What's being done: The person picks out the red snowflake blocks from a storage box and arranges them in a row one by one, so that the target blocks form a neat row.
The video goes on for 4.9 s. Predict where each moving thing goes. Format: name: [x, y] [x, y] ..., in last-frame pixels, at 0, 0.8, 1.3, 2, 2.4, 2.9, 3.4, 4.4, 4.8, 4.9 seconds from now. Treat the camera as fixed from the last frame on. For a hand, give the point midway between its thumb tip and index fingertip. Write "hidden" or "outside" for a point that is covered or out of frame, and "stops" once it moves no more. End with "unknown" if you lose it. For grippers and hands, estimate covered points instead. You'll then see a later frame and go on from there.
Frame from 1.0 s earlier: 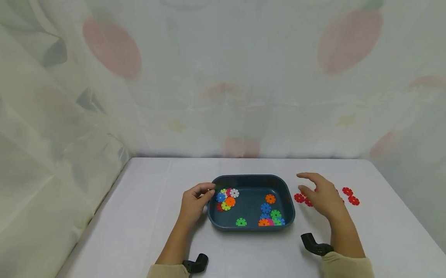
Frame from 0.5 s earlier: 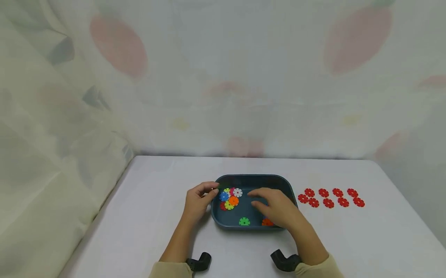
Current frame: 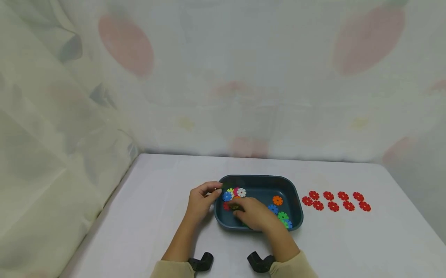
red snowflake block: [226, 206] [236, 209] [240, 216] [239, 218] [240, 217] [240, 218] [237, 208] [375, 199] stops
right hand: [226, 210] [229, 214] [234, 218] [233, 220] [233, 218] [234, 221] [230, 213] [374, 195] [377, 200] [376, 200]

